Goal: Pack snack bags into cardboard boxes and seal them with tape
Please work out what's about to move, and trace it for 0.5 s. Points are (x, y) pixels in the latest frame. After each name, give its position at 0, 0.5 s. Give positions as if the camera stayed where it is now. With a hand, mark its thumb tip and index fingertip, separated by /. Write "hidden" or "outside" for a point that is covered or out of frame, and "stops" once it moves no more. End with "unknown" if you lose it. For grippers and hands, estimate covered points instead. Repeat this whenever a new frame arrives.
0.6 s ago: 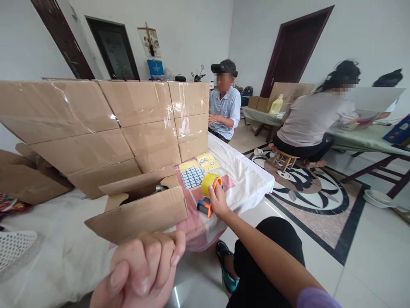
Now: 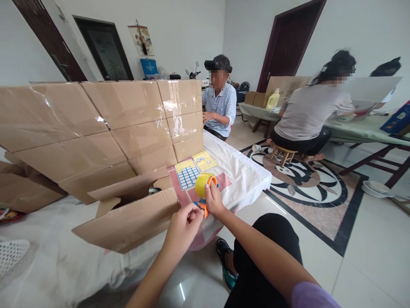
orange and blue tape dispenser with yellowish roll: (204, 193) (213, 188)
left hand: (202, 211)/(198, 220) (209, 214)/(199, 207)
right hand: (207, 184)/(204, 189) (223, 176)/(214, 177)

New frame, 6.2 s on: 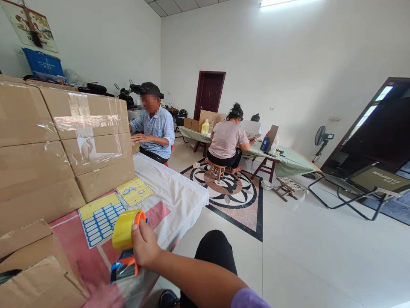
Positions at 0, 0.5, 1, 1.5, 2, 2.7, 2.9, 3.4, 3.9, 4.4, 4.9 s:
orange and blue tape dispenser with yellowish roll: (127, 243) (128, 242) (136, 228) (140, 243) (144, 222) (166, 206) (140, 224) (119, 231) stops
small brown cardboard box: (35, 274) (35, 274) (35, 274) (35, 274) (35, 274) (35, 274) (35, 274) (35, 274) (35, 274) outside outside
strip of clear tape: hidden hidden hidden hidden (134, 279) outside outside outside outside outside outside
right hand: (134, 225)/(124, 232) (139, 220)/(126, 228) (134, 216)/(133, 211) (141, 223)/(136, 220) (142, 215)/(142, 215) (186, 190)/(176, 195) (143, 205)/(138, 206) (131, 219)/(142, 208) outside outside (45, 306)/outside

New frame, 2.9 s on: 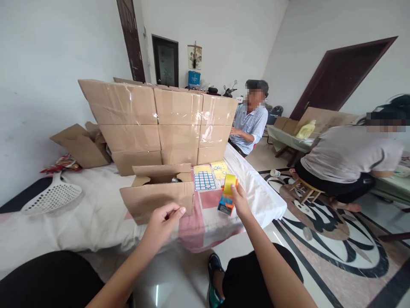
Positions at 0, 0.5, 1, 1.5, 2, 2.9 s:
orange and blue tape dispenser with yellowish roll: (228, 194) (217, 190) stops
strip of clear tape: (188, 216) (170, 210) (180, 224) (187, 222) (182, 203) hidden
left hand: (185, 208)/(177, 220) (165, 206)/(157, 219) (177, 222)/(180, 227) (161, 205)/(165, 190) (167, 187)/(161, 168) (158, 199)/(151, 177)
right hand: (232, 182)/(226, 182) (223, 187)/(229, 185) (186, 225)/(180, 225) (202, 222)/(195, 223) (195, 202)/(188, 202) (164, 174)/(163, 178)

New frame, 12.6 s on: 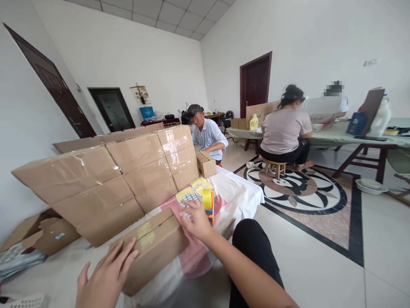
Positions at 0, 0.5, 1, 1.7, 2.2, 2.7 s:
orange and blue tape dispenser with yellowish roll: (208, 205) (206, 207) (204, 212) (202, 226) (208, 214) (209, 216)
right hand: (179, 216)/(175, 210) (204, 205)/(206, 203) (202, 205)/(201, 205) (203, 216)/(202, 226) (212, 204)/(209, 214) (214, 207)/(210, 216)

